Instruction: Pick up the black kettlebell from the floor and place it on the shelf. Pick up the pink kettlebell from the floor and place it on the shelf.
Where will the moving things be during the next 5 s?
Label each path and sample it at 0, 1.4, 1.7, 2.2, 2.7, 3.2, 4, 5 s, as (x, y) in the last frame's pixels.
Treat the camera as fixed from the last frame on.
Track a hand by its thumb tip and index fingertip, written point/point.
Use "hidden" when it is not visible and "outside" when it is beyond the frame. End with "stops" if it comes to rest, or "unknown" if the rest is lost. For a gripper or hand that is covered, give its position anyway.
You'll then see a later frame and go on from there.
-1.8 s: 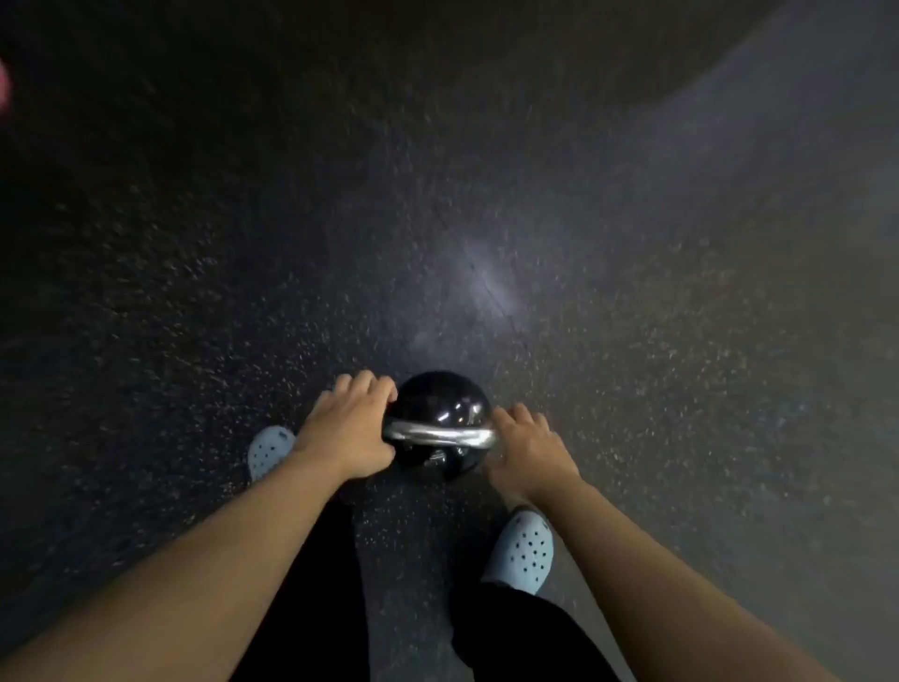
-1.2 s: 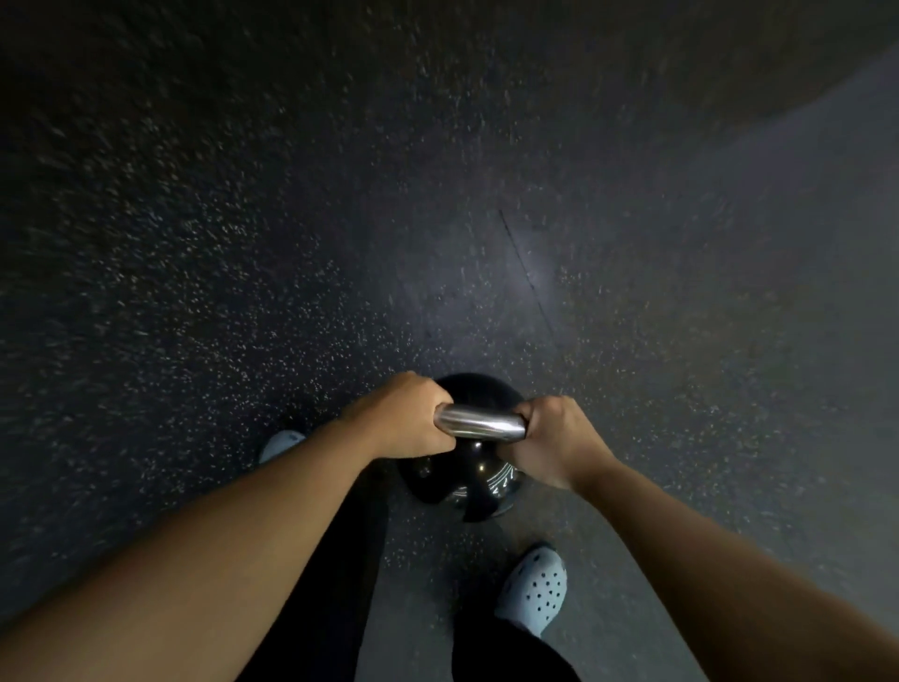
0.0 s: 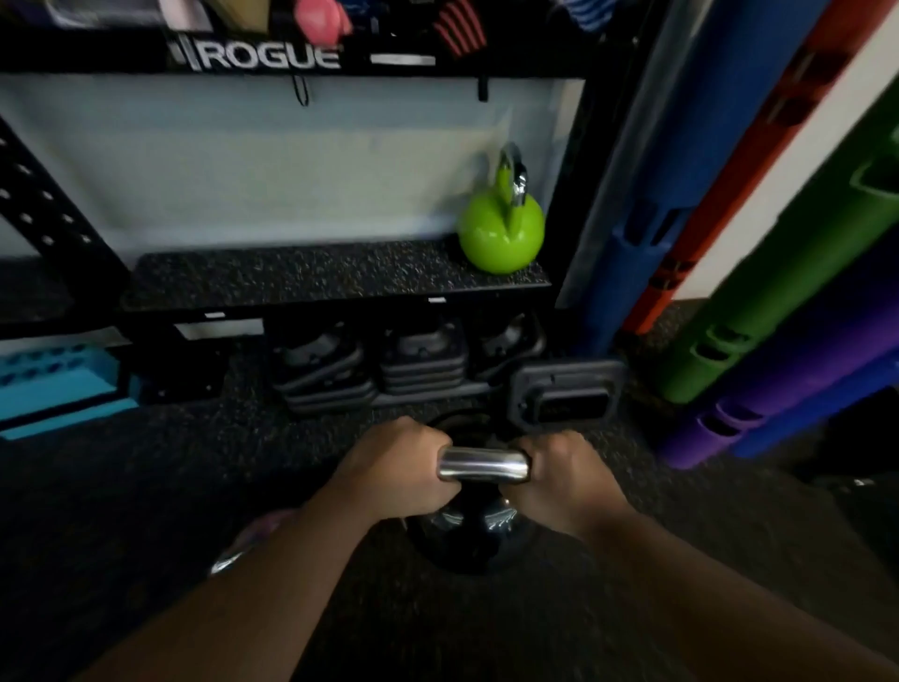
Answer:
black kettlebell: (473, 503) (411, 237) stops
pink kettlebell: (257, 540) (257, 540) (257, 540) (257, 540) (291, 554) (277, 522) (255, 257) (261, 249)
left hand: (450, 477)/(430, 480) (387, 190)/(381, 177) (339, 226)/(328, 198) (150, 473)/(171, 451) (237, 568)/(235, 561) (214, 469)/(208, 476) (204, 200)/(196, 199) (215, 179)/(212, 169)
right hand: (507, 475)/(508, 473) (417, 182)/(418, 168) (361, 191)/(354, 164) (232, 400)/(227, 386) (278, 539)/(283, 531) (251, 458)/(254, 450) (239, 197)/(236, 198) (246, 178)/(248, 173)

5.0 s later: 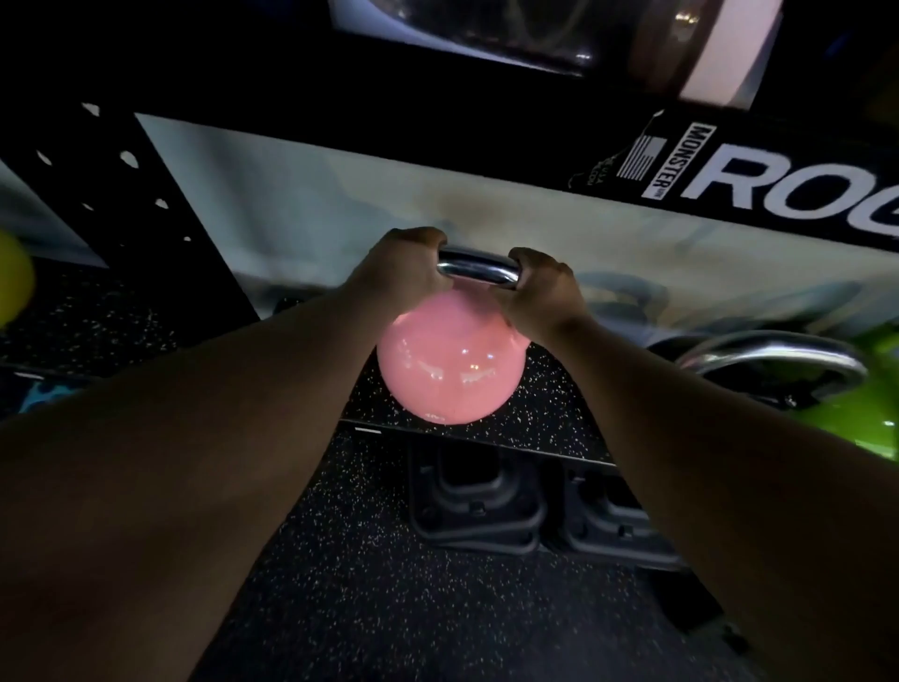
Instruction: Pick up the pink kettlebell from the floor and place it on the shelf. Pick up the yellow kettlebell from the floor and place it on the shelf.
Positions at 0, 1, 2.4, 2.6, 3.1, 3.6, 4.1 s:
yellow kettlebell: outside outside outside outside outside outside (98, 437)
left hand: (446, 277)/(440, 253) outside outside outside outside outside outside
right hand: (499, 290)/(500, 276) outside outside outside outside outside outside

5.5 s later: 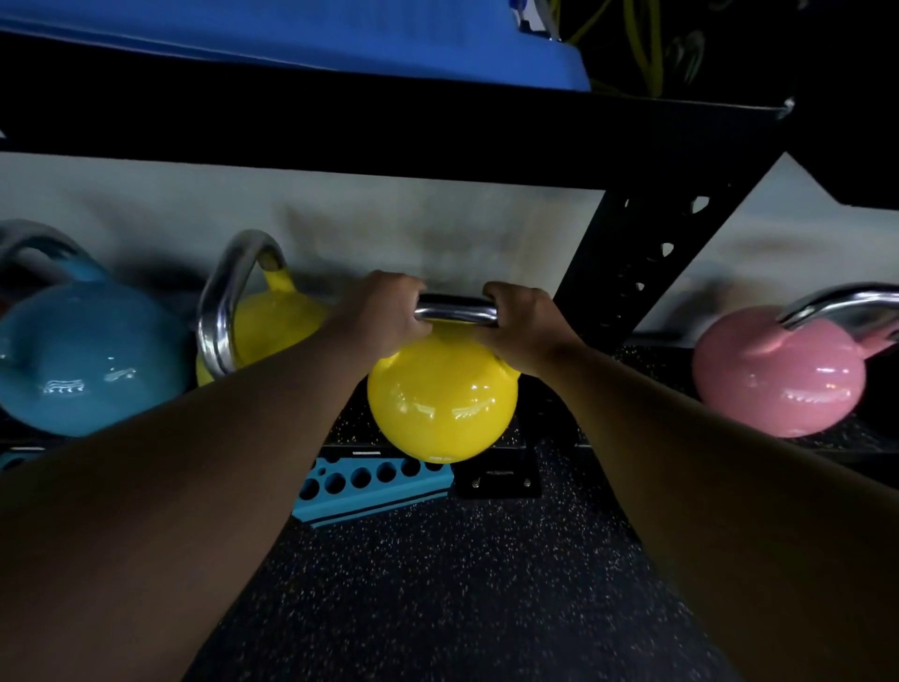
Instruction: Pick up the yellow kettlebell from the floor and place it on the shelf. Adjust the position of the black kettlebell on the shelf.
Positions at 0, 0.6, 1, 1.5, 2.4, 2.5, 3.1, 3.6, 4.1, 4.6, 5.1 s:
left hand: (427, 323)/(419, 305) (456, 360)/(464, 290) (730, 441)/(736, 399) outside outside outside outside outside outside outside outside
right hand: (477, 327)/(481, 315) (534, 362)/(529, 311) (887, 452)/(859, 411) outside outside outside outside outside outside stops

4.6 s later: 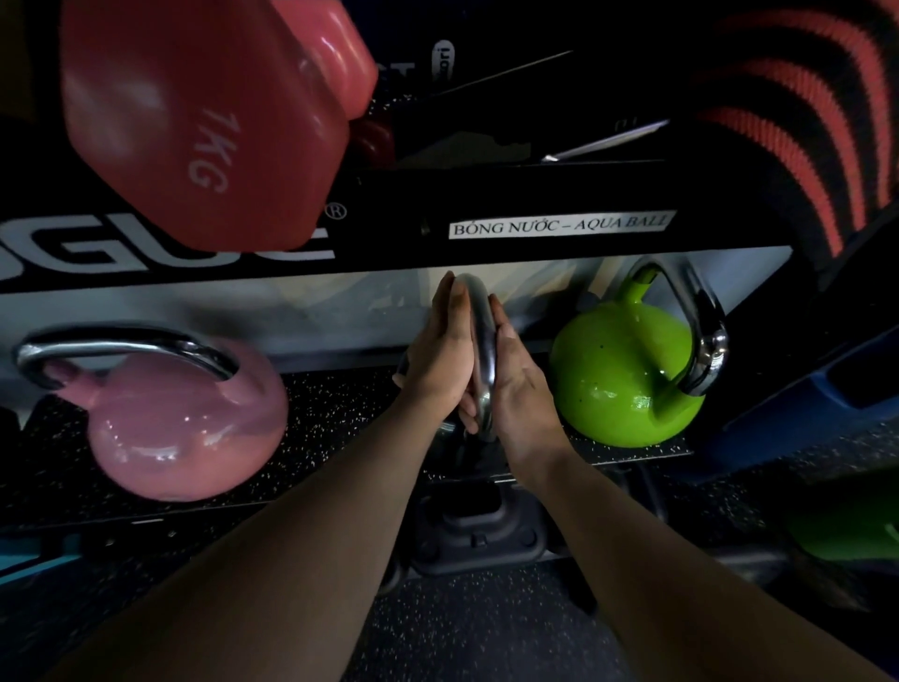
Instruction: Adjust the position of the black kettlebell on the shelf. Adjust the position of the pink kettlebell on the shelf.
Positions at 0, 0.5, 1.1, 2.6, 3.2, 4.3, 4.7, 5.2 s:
black kettlebell: (462, 420) (458, 419) (460, 420) (433, 394) stops
pink kettlebell: (187, 416) (187, 416) (187, 416) (186, 417) (171, 436) (172, 429) (177, 431) (188, 429)
left hand: (464, 278)/(459, 271) (463, 282)/(460, 269) (458, 286)/(447, 273) (51, 347)/(18, 340) (18, 293)/(119, 299) (46, 306)/(105, 290) (38, 307)/(96, 289) (57, 308)/(121, 298)
right hand: (504, 324)/(487, 294) (499, 326)/(484, 298) (502, 321)/(482, 297) (93, 346)/(152, 326) (80, 355)/(62, 343) (80, 351)/(15, 399) (84, 354)/(38, 381) (76, 352)/(80, 362)

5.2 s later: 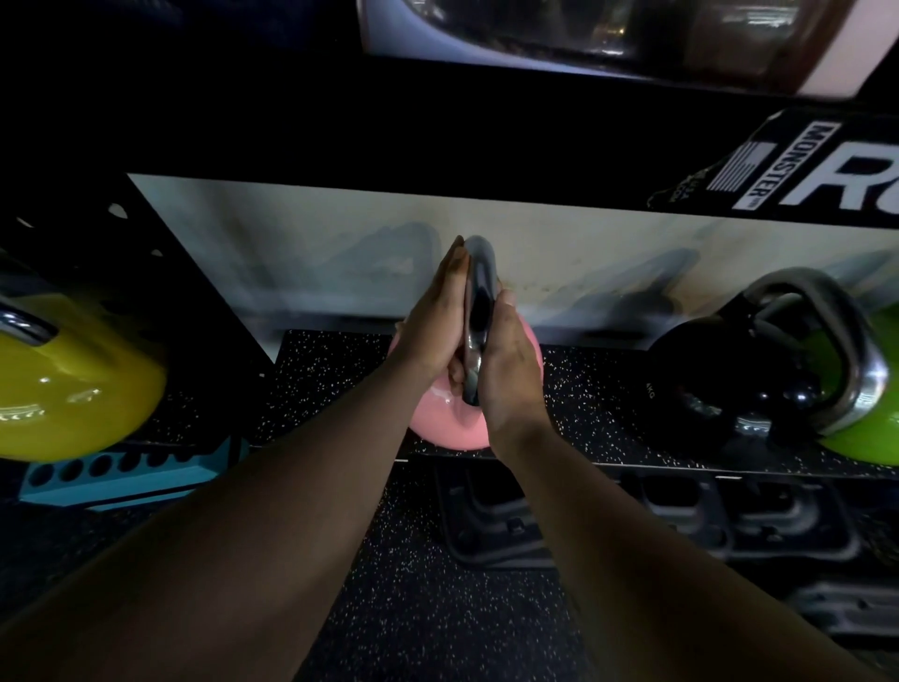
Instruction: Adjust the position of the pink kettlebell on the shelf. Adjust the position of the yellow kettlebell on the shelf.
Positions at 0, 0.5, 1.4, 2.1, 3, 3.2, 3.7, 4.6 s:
yellow kettlebell: (67, 381) (67, 381) (67, 381) (57, 377) (88, 358) stops
left hand: (460, 249)/(466, 248) (424, 317)/(408, 285) outside outside outside/(6, 208) outside/(8, 206) outside/(17, 213) outside/(10, 214)
right hand: (507, 292)/(460, 303) (487, 293)/(499, 265) outside outside outside outside outside outside

